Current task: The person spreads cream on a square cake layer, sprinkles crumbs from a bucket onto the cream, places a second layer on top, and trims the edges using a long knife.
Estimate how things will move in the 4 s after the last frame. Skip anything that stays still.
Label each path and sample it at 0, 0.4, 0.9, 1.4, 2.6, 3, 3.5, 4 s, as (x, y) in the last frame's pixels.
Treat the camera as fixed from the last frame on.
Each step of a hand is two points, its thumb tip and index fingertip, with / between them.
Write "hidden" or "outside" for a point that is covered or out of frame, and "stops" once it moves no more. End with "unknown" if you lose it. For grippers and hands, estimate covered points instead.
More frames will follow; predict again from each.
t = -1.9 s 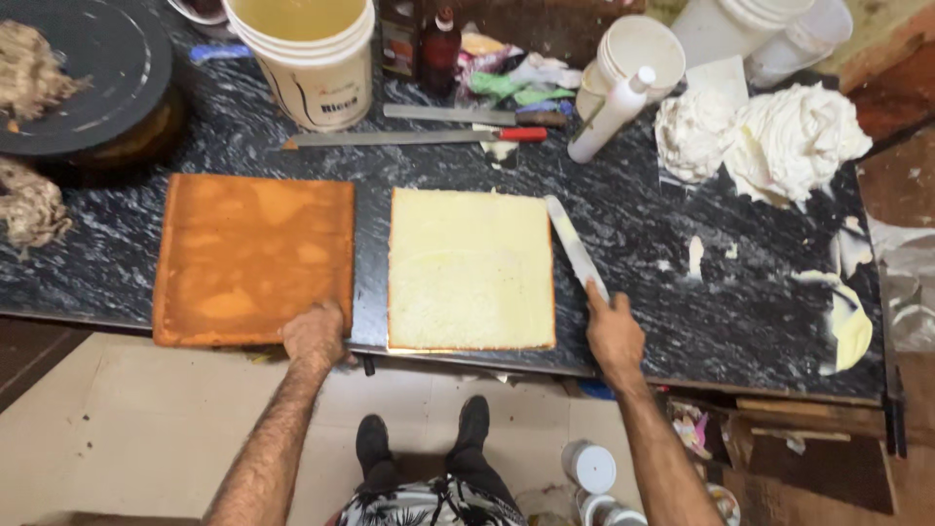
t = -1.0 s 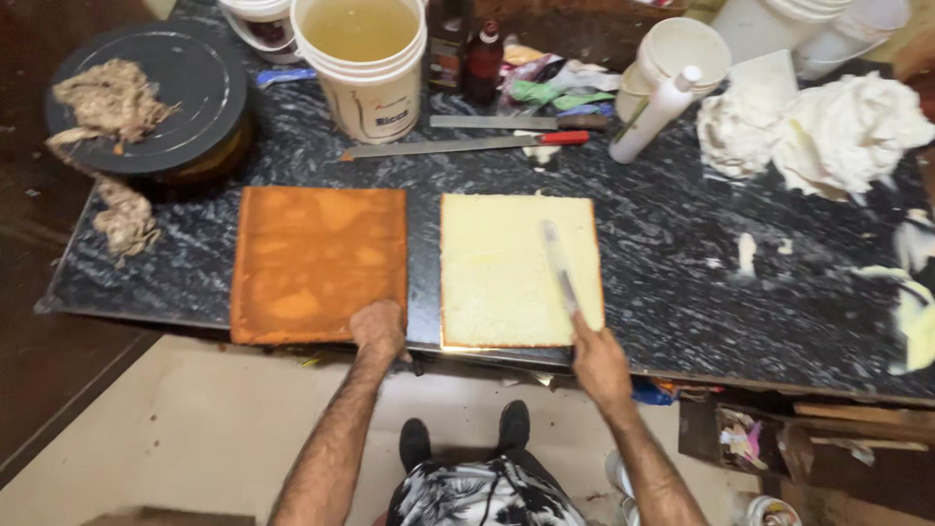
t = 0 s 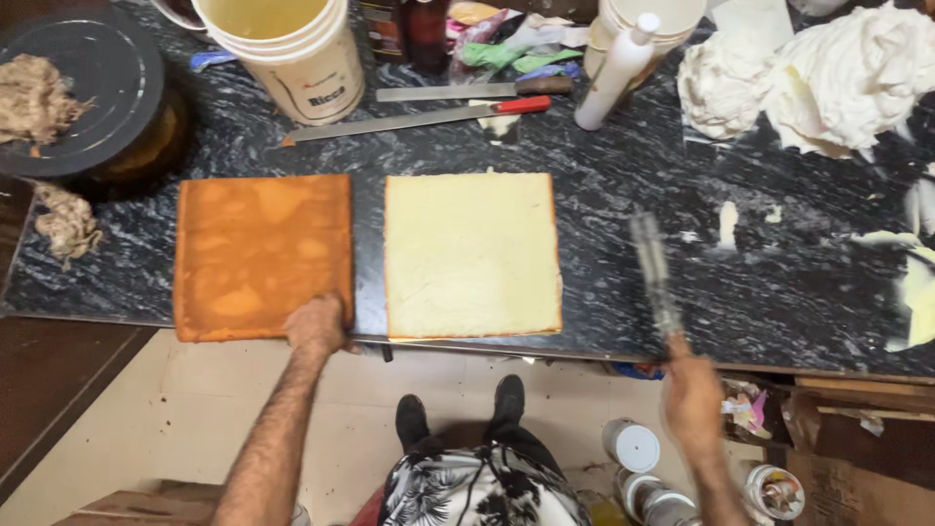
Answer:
blue-handled palette knife: (660, 292) (577, 313) (595, 272) (600, 358) (693, 208) stops
right hand: (681, 361)/(674, 342) (596, 384)/(592, 353) (621, 343)/(618, 311) (653, 402)/(631, 377) (597, 371)/(565, 323) (626, 364)/(634, 333) (606, 407)/(615, 383) outside

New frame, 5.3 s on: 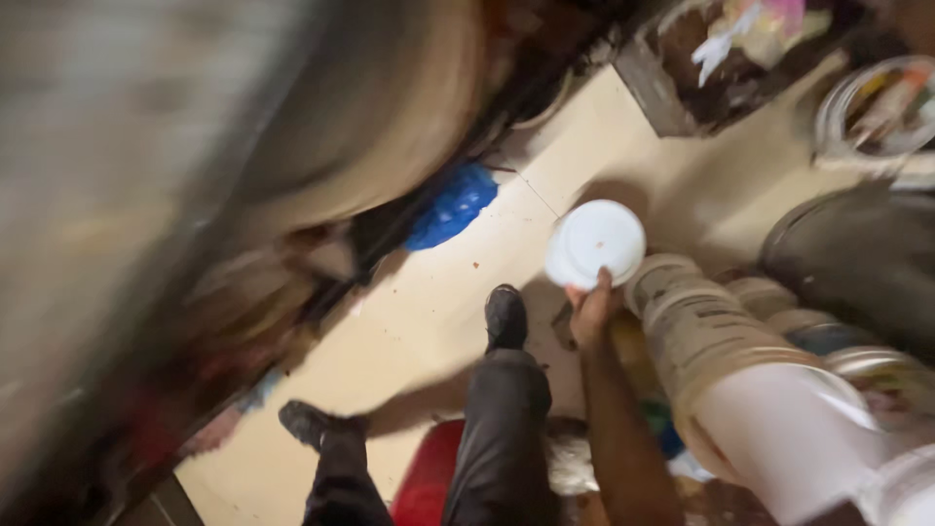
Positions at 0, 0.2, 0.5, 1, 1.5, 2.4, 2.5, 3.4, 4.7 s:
small white bucket of crumbs: (587, 251) (517, 314) (350, 342) outside outside outside outside outside outside
round white bucket lid: (602, 243) (537, 312) (369, 361) outside outside outside stops
left hand: (400, 441)/(376, 395) (382, 440)/(357, 388) (286, 322)/(315, 295) (19, 451)/(37, 336) outside outside outside outside outside
right hand: (604, 268)/(604, 260) (573, 347)/(575, 326) (481, 334)/(487, 303) outside outside outside outside outside outside

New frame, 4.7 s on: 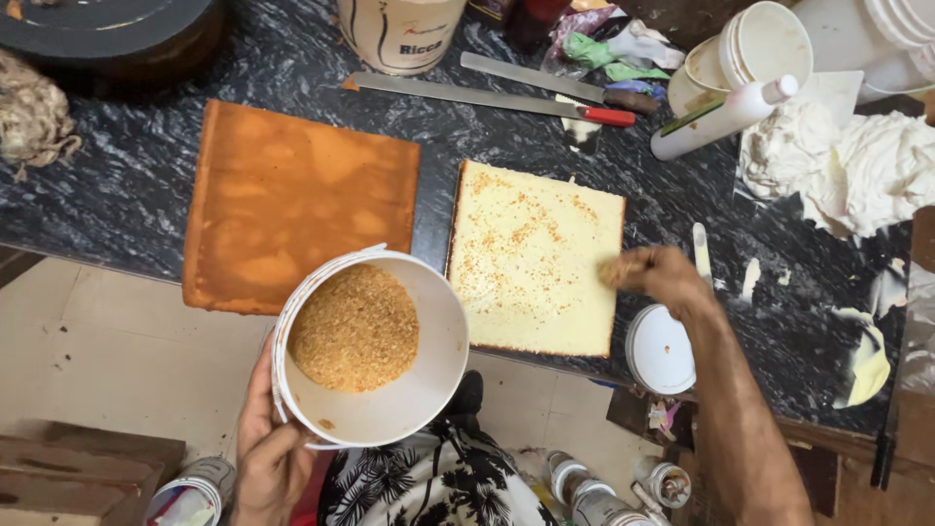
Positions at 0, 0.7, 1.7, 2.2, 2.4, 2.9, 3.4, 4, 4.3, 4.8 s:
small white bucket of crumbs: (371, 348) (407, 343) (429, 354) (430, 362) (436, 364) (464, 386) (478, 426) (541, 422) (541, 408) (419, 395)
left hand: (305, 434)/(282, 334) (348, 419)/(332, 329) (368, 423)/(354, 331) (375, 430)/(357, 343) (378, 434)/(365, 346) (395, 472)/(373, 368) (411, 521)/(380, 414) (490, 497)/(454, 409) (500, 490)/(462, 407) (403, 501)/(346, 438)
right hand: (618, 271)/(615, 261) (618, 222)/(613, 219) (623, 276)/(612, 278) (631, 250)/(625, 252) (626, 291)/(615, 296) (582, 270)/(571, 262) (561, 169)/(549, 165) (516, 458)/(491, 422) (536, 416)/(522, 405) (584, 248)/(579, 247)

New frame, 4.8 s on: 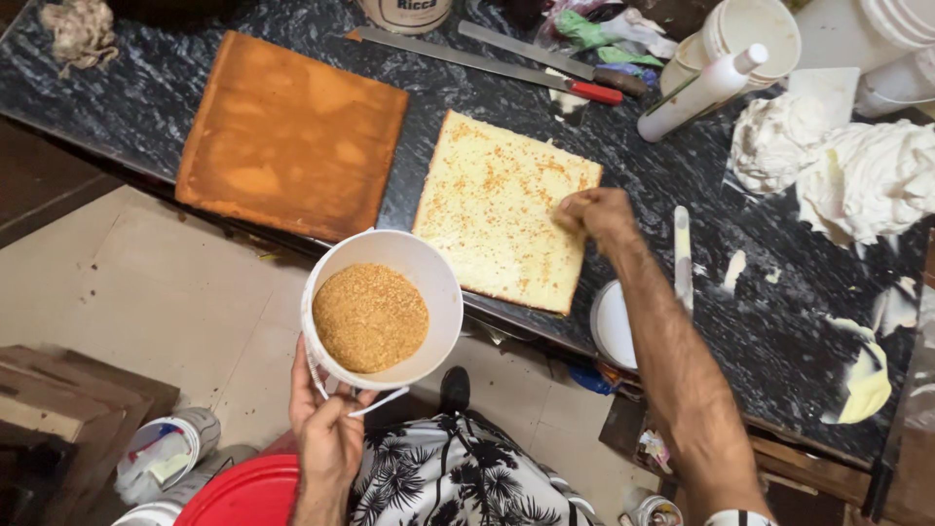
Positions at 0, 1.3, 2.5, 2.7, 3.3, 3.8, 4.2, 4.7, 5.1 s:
small white bucket of crumbs: (383, 310) (345, 345) (340, 339) (344, 338) (364, 335) (356, 338) (340, 340) (360, 341) (377, 329)
left hand: (349, 398)/(309, 334) (312, 445)/(282, 378) (300, 439)/(265, 374) (305, 437)/(271, 374) (322, 423)/(291, 357) (309, 431)/(277, 351) (290, 425)/(258, 354) (313, 423)/(286, 346) (333, 412)/(309, 339)
right hand: (568, 213)/(564, 214) (518, 253)/(517, 251) (452, 226)/(443, 231) (484, 229)/(480, 234) (552, 178)/(548, 177) (511, 141)/(508, 140) (485, 145)/(481, 145) (574, 140)/(570, 136) (539, 211)/(522, 203)

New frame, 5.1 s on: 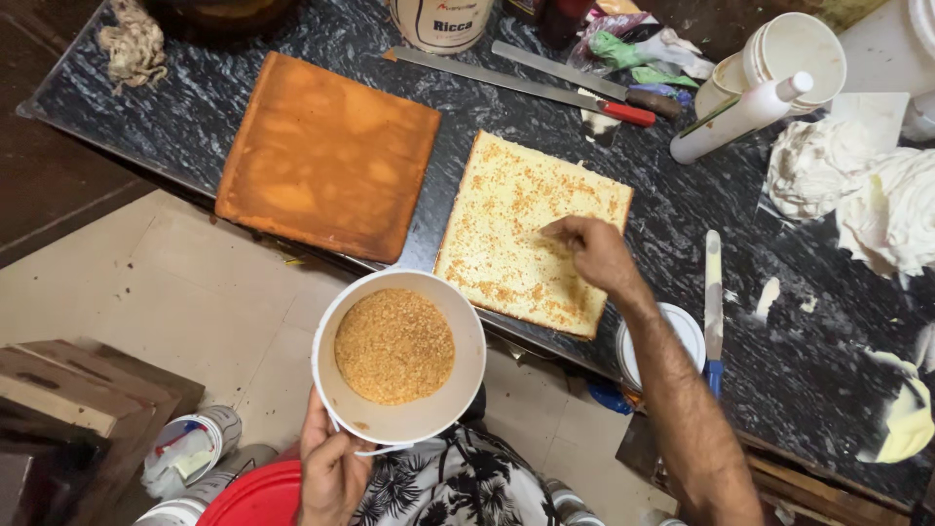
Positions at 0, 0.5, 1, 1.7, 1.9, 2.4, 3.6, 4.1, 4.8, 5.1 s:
small white bucket of crumbs: (399, 357) (406, 353) (473, 381) (539, 473) (536, 518) (477, 519) (580, 472) stops
round white bucket lid: (665, 345) (665, 345) (673, 350) (631, 516) outside outside (590, 476) stops
brown square cake layer: (329, 156) (329, 156) (329, 156) (329, 156) (329, 156) (329, 156) (329, 156) (329, 156) (305, 149) (380, 162)
left hand: (355, 442)/(334, 367) (370, 430)/(355, 356) (444, 434)/(446, 357) (554, 474)/(590, 412) (581, 513)/(604, 467) outside/(589, 501) (519, 446)/(526, 432) (515, 391)/(529, 358) (244, 101)/(218, 109) (314, 140)/(300, 127)
right hand: (562, 246)/(546, 237) (537, 244)/(536, 233) (614, 380)/(633, 350) outside outside outside (584, 451)/(581, 436) (628, 437)/(622, 421) (355, 153)/(362, 149) (434, 177)/(451, 155)

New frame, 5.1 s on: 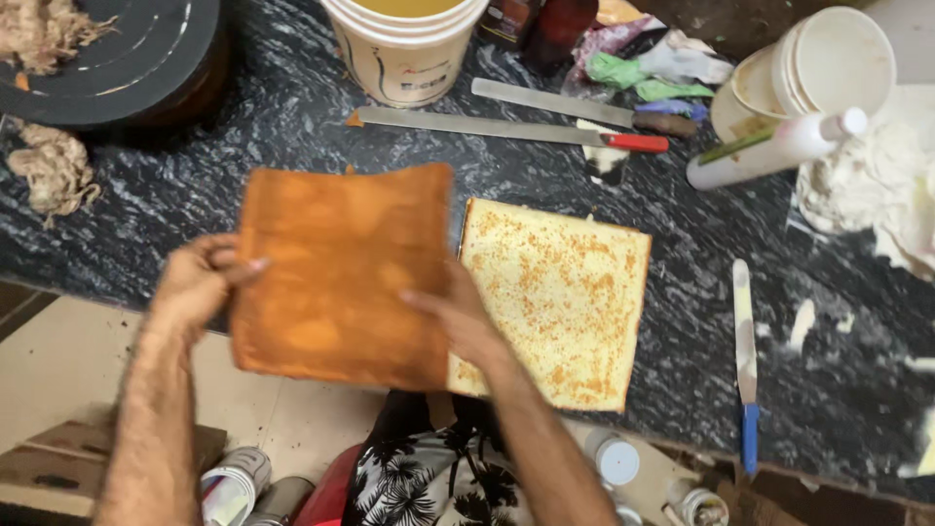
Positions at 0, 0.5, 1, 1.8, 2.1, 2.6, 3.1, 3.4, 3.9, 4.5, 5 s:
brown square cake layer: (343, 276) (589, 308) (551, 295) (530, 281) (531, 288) (542, 298) (551, 281) (534, 278) (517, 264) (498, 260) (493, 280)
cream-covered square cake layer: (551, 304) (551, 304) (551, 304) (551, 304) hidden hidden hidden hidden (681, 217) (678, 220) hidden
left hand: (264, 263)/(246, 241) (502, 305)/(489, 271) (485, 292)/(462, 262) (472, 357)/(434, 310) (493, 284)/(456, 238) (505, 269)/(453, 240) (492, 201)/(445, 209) (512, 174)/(472, 177) (549, 172)/(513, 163) (563, 233)/(552, 190) (563, 277)/(541, 232)
right hand: (406, 299)/(421, 251) (651, 347)/(656, 309) (621, 323)/(629, 295) (519, 337)/(554, 295) (519, 339)/(550, 295) (551, 284)/(580, 245) (604, 341)/(611, 329) (542, 386)/(545, 366) (616, 318)/(602, 291) (575, 328)/(573, 306) (595, 301)/(587, 285)

